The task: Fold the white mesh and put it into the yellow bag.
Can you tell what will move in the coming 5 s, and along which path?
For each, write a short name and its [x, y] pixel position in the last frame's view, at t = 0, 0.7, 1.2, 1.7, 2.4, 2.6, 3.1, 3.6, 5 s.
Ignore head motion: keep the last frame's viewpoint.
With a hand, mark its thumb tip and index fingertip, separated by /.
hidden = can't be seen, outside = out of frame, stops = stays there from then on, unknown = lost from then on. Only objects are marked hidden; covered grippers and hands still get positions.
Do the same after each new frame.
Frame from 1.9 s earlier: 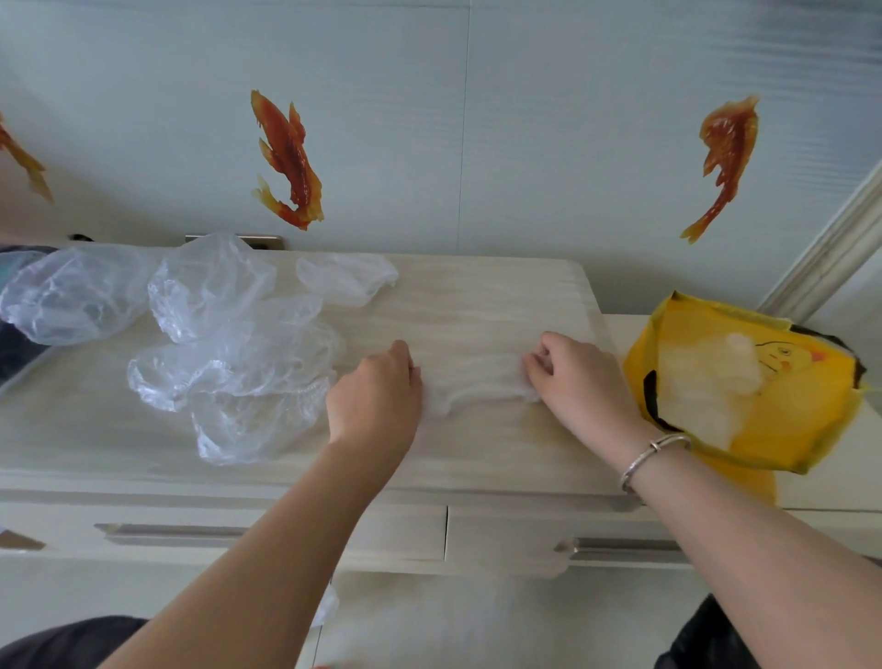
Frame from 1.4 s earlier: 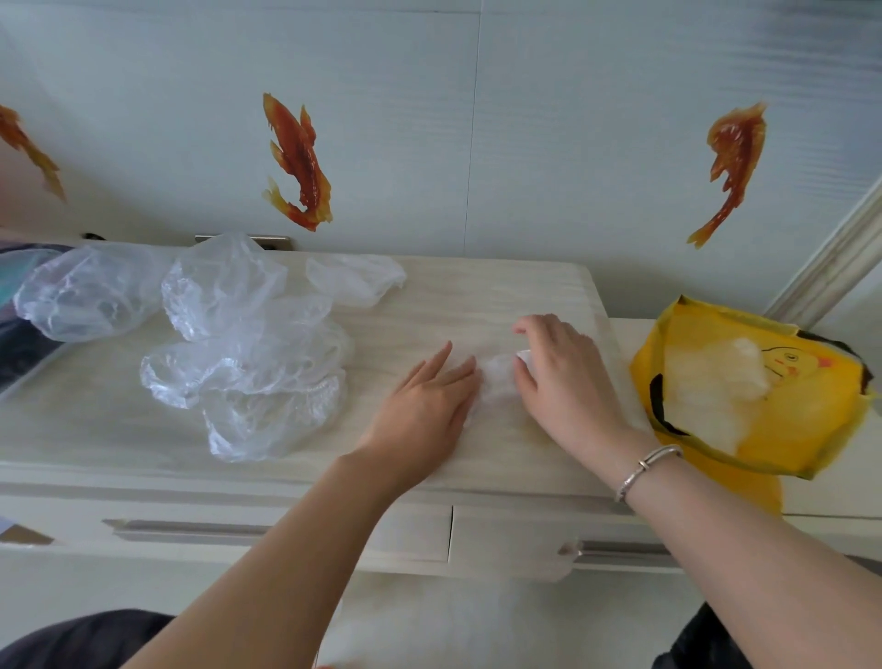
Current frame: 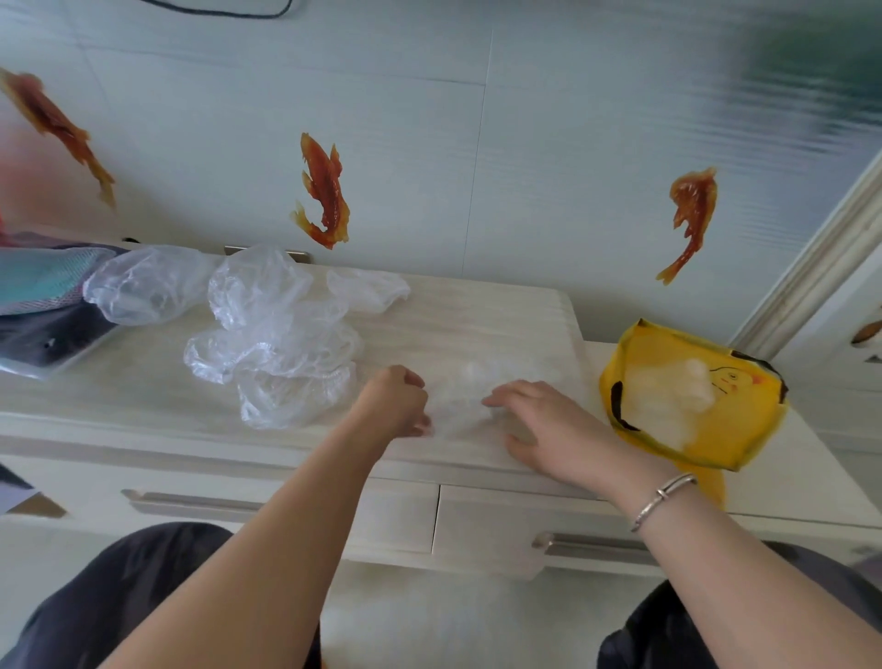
translucent white plastic cover: [471, 395] [499, 401] [519, 394] [510, 388] [517, 391] [529, 388] [532, 395] [533, 397] [519, 415]
left hand: [414, 395]/[424, 385] [451, 424]/[484, 397] [493, 410]/[487, 421] [482, 409]/[480, 408] [481, 399]/[482, 389] [500, 397]/[518, 392] [515, 404]/[528, 395] [516, 400]/[528, 405] [518, 407]/[523, 369]
right hand: [503, 429]/[479, 393] [515, 427]/[507, 430] [552, 400]/[547, 416] [538, 384]/[529, 369] [511, 419]/[524, 375] [520, 401]/[519, 374] [540, 371]/[545, 377] [539, 380]/[532, 359] [521, 391]/[524, 358]

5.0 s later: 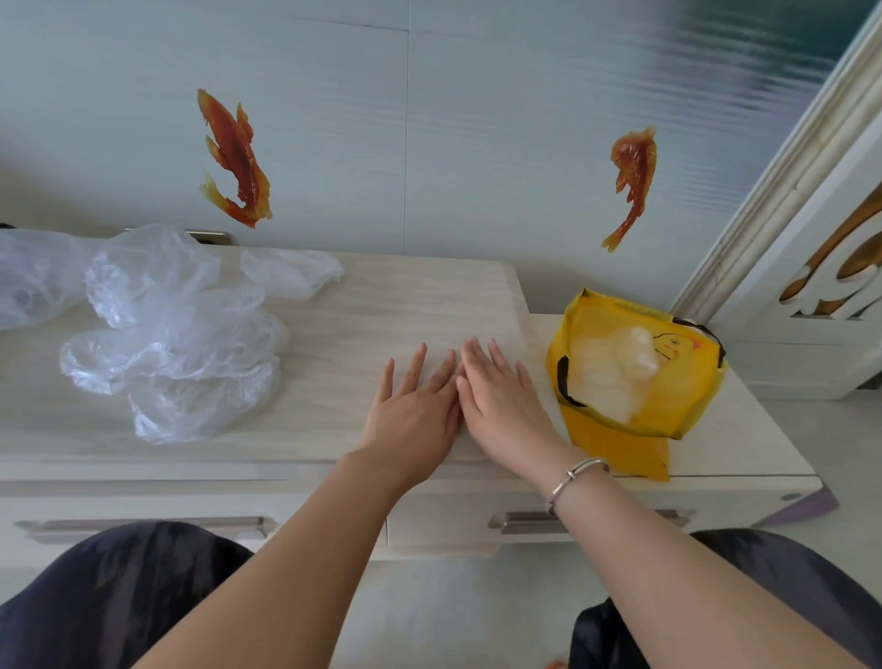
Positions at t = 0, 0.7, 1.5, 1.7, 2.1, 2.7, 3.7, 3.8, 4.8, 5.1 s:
translucent white plastic cover: [462, 400] [454, 402] [470, 400] [495, 379] [563, 369] hidden hidden hidden hidden hidden
translucent white plastic cover: [200, 407] [200, 407] [200, 407] [200, 407] [200, 407] [200, 407] [200, 407] [200, 407] [249, 389] [287, 360]
left hand: [460, 392]/[464, 350] [436, 378]/[427, 343] [447, 410]/[473, 386] [492, 380]/[488, 375] [557, 365]/[567, 380] [575, 366]/[580, 383] [497, 339]/[516, 342] [451, 337]/[475, 337] [196, 363]/[209, 326] [230, 356]/[225, 322]
right hand: [463, 375]/[465, 338] [464, 379]/[477, 346] [471, 392]/[491, 378] [505, 337]/[507, 355] [569, 355]/[572, 332] [612, 380]/[605, 350] [552, 325]/[554, 307] [508, 324]/[507, 307] [291, 394]/[272, 388] [353, 336]/[322, 330]

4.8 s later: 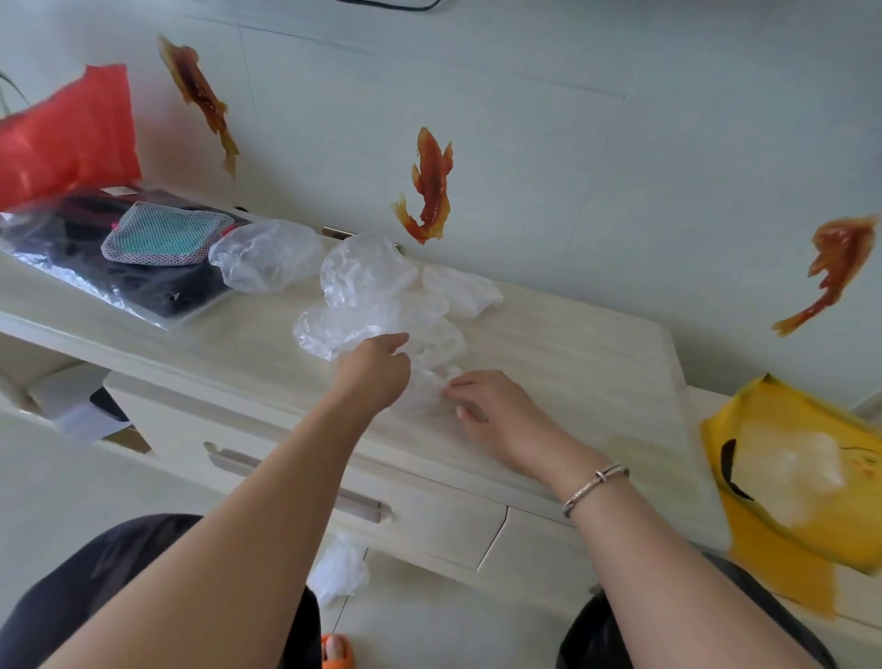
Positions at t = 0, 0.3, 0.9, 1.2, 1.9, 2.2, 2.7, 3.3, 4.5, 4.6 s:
translucent white plastic cover: [418, 388] [472, 373] [609, 357] [603, 324] [600, 314] [600, 312] [613, 328] [616, 342] [595, 361] [591, 357]
left hand: [394, 356]/[404, 326] [422, 356]/[416, 326] [581, 328]/[570, 346] [610, 302]/[594, 290] [604, 283]/[604, 302] [564, 276]/[566, 289] [574, 278]/[569, 273] [563, 294]/[568, 290] [565, 295]/[558, 316] [552, 294]/[547, 314]
right hand: [459, 402]/[440, 392] [540, 367]/[517, 355] [651, 362]/[657, 369] [630, 325]/[637, 326] [610, 291]/[598, 304] [639, 299]/[640, 308] [652, 294]/[628, 307] [649, 308]/[649, 313] [647, 301]/[637, 341] [629, 299]/[622, 341]

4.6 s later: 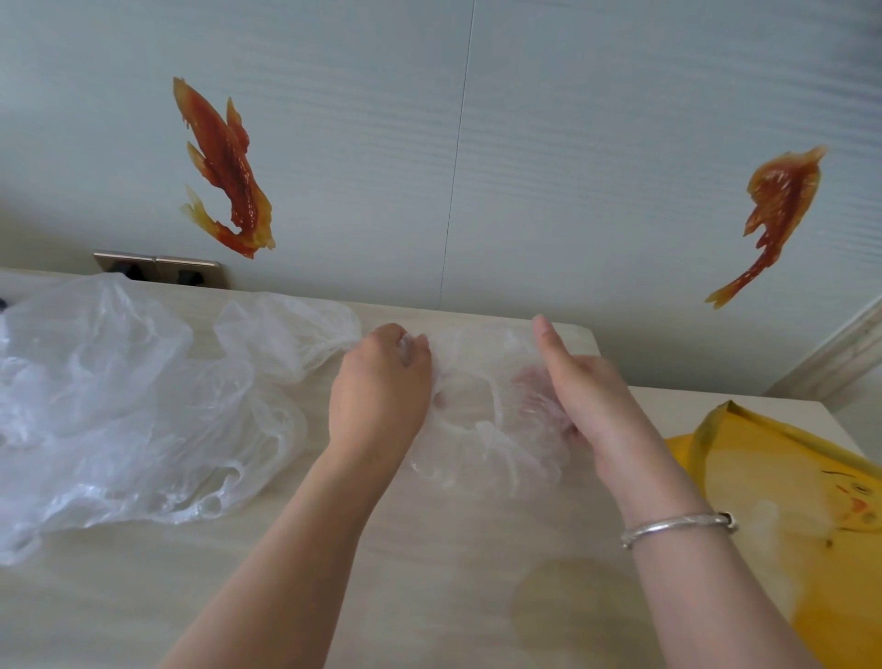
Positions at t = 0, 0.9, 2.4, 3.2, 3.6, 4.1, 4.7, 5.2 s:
translucent white plastic cover: [489, 414] [495, 402] [487, 429] [494, 402] [496, 421] [512, 421] [496, 413] [481, 418]
left hand: [415, 331]/[413, 363] [418, 340]/[415, 338] [478, 505]/[465, 428] [433, 391]/[435, 427] [435, 382]/[421, 402] [481, 409]/[498, 394] [487, 427]/[482, 368] [429, 403]/[414, 389]
right hand: [527, 323]/[528, 383] [534, 346]/[520, 370] [559, 482]/[510, 415] [543, 423]/[545, 429] [561, 386]/[573, 436] [559, 393]/[573, 402] [512, 413]/[520, 361] [526, 416]/[528, 375]

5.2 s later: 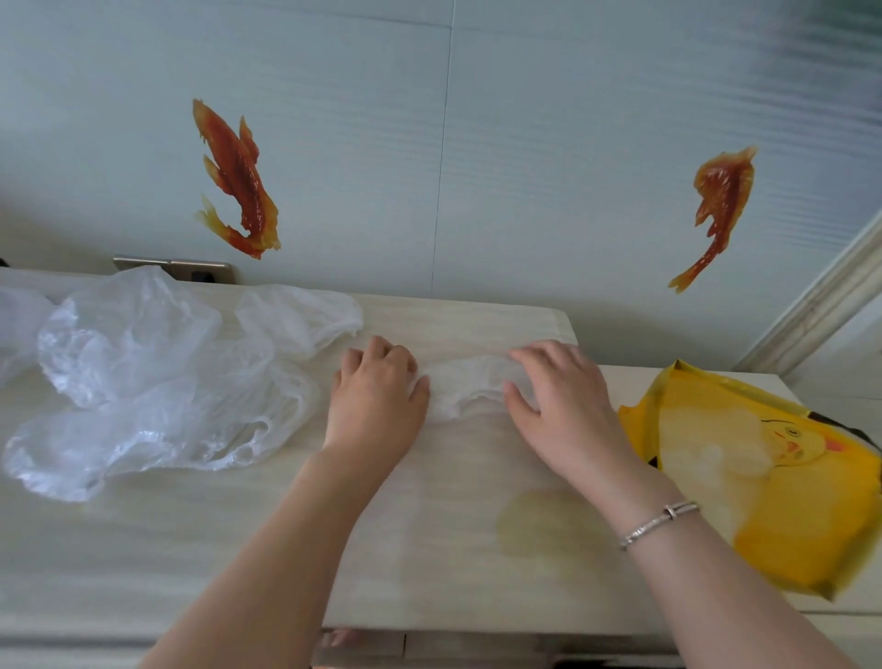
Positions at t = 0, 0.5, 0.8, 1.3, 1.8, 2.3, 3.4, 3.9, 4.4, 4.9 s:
translucent white plastic cover: [469, 382] [489, 390] [494, 412] [497, 405] [496, 398] [505, 396] [504, 401] [503, 400] [501, 415] [492, 423]
left hand: [423, 371]/[410, 362] [447, 413]/[443, 427] [436, 440]/[470, 403] [460, 422]/[461, 426] [467, 417]/[463, 409] [494, 403]/[510, 392] [481, 424]/[501, 373] [491, 404]/[512, 400] [482, 408]/[509, 411] [481, 395]/[459, 387]
right hand: [506, 377]/[508, 345] [479, 451]/[461, 413] [502, 454]/[496, 449] [519, 402]/[530, 419] [518, 409]/[506, 403] [511, 410]/[508, 402] [527, 429]/[506, 392] [517, 378]/[528, 359] [518, 386]/[512, 385] [519, 421]/[498, 427]

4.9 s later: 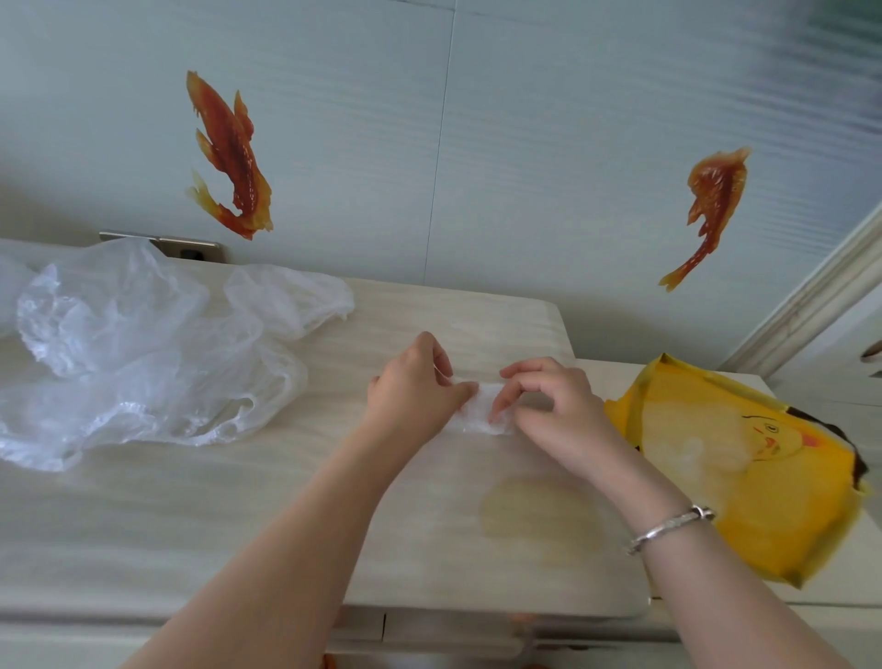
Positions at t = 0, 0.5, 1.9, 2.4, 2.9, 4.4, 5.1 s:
translucent white plastic cover: [480, 408] [483, 408] [469, 401] [576, 421] [736, 476] hidden hidden
left hand: [470, 381]/[448, 373] [465, 379]/[451, 374] [443, 380]/[432, 374] [559, 399]/[541, 386] [661, 426]/[657, 429] [158, 401]/[194, 390] [172, 396]/[194, 366]
right hand: [507, 407]/[486, 412] [508, 383]/[485, 353] [457, 425]/[475, 396] [604, 448]/[585, 447] [770, 479]/[738, 461] [287, 437]/[262, 419] [240, 393]/[221, 406]

